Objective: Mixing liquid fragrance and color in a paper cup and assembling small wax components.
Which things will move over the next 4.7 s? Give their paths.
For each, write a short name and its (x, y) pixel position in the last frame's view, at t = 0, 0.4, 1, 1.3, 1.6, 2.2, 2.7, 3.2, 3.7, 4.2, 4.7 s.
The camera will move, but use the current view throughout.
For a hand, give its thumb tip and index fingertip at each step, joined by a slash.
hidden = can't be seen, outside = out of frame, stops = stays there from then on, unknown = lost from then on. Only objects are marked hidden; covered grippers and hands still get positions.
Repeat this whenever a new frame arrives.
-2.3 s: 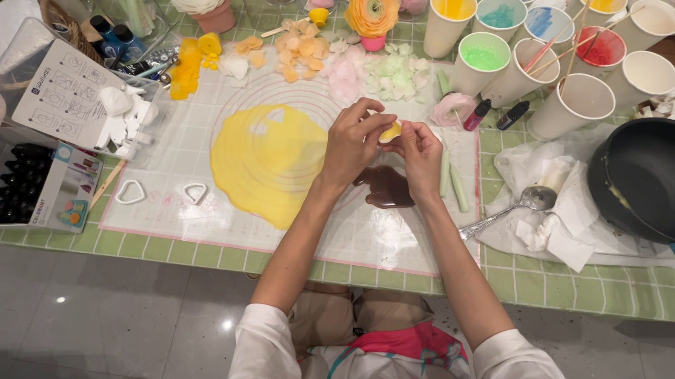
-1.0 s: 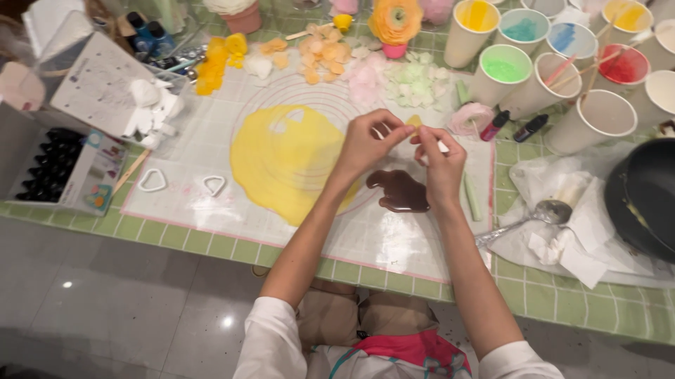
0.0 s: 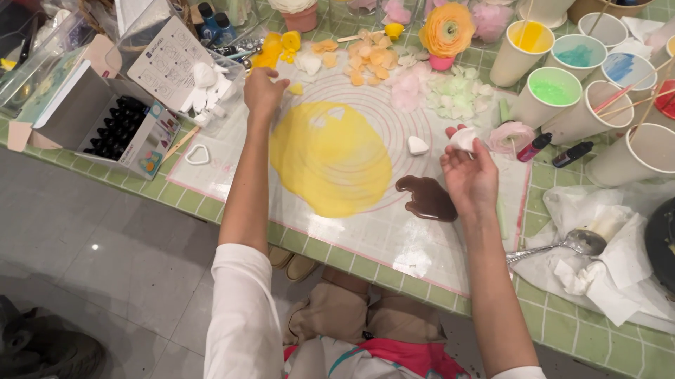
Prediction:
white petal mold: (463, 140) (466, 137) (476, 138) (474, 142) (471, 143) (523, 152) (501, 147) (494, 149) stops
small white petal cutter: (254, 164) (254, 164) (254, 164) (254, 164) (254, 164) (254, 164) (246, 165) (312, 107) stops
left hand: (287, 83)/(277, 80) (257, 143)/(255, 134) (325, 140)/(322, 126) (403, 140)/(405, 129) (343, 112)/(344, 103) (334, 140)/(335, 127) (247, 178)/(249, 156) (315, 116)/(312, 99) (314, 119)/(314, 100) (311, 112)/(314, 110) (311, 111)/(316, 111)
right hand: (476, 139)/(460, 126) (470, 141)/(469, 124) (498, 139)/(485, 127) (495, 140)/(480, 129) (490, 140)/(474, 131) (546, 156)/(537, 140) (523, 149)/(511, 138) (514, 149)/(501, 135) stops

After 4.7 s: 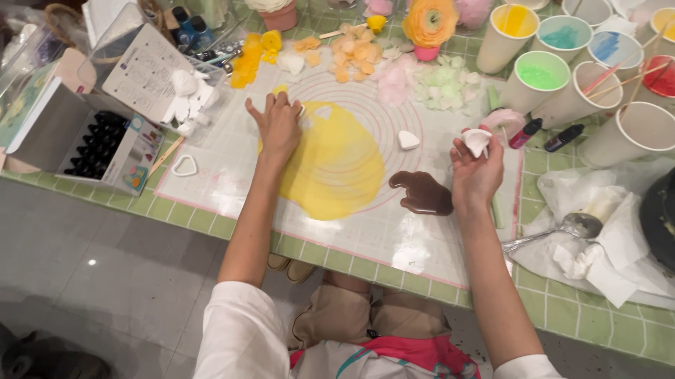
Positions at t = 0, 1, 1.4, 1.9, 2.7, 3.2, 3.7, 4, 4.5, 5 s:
white petal mold: (477, 141) (469, 141) (464, 143) (462, 143) (459, 144) (459, 144) (458, 143) (452, 143) stops
small white petal cutter: (298, 109) hidden hidden hidden hidden hidden hidden hidden (253, 119) (253, 119)
left hand: (294, 112)/(299, 111) (291, 116)/(294, 116) (297, 120)/(297, 111) (297, 107)/(296, 100) (276, 119)/(284, 110) (280, 106)/(276, 105) (280, 110)/(281, 106) (286, 111)/(284, 109) (293, 115)/(289, 103) (292, 110)/(284, 99)
right hand: (497, 139)/(483, 127) (490, 138)/(474, 126) (484, 138)/(469, 128) (481, 140)/(465, 130) (477, 140)/(462, 131) (477, 141)/(460, 131) (477, 140)/(461, 131) (472, 140)/(458, 132) (466, 140)/(453, 133) (466, 141)/(453, 134)

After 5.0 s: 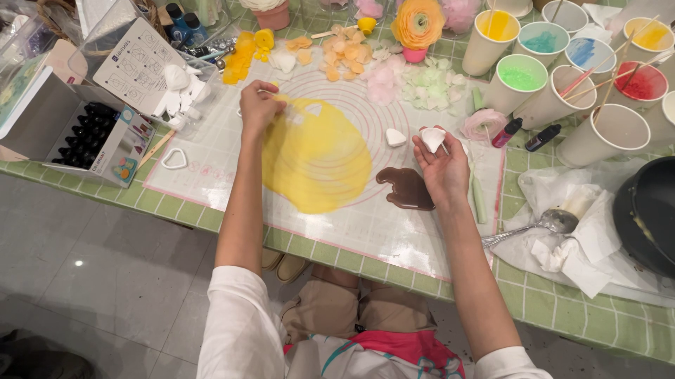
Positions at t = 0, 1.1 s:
yellow wax petal: (278, 99) (425, 133)
left hand: (283, 105)/(275, 93) (422, 126)/(421, 126)
right hand: (449, 136)/(438, 130) (443, 129)/(428, 118)

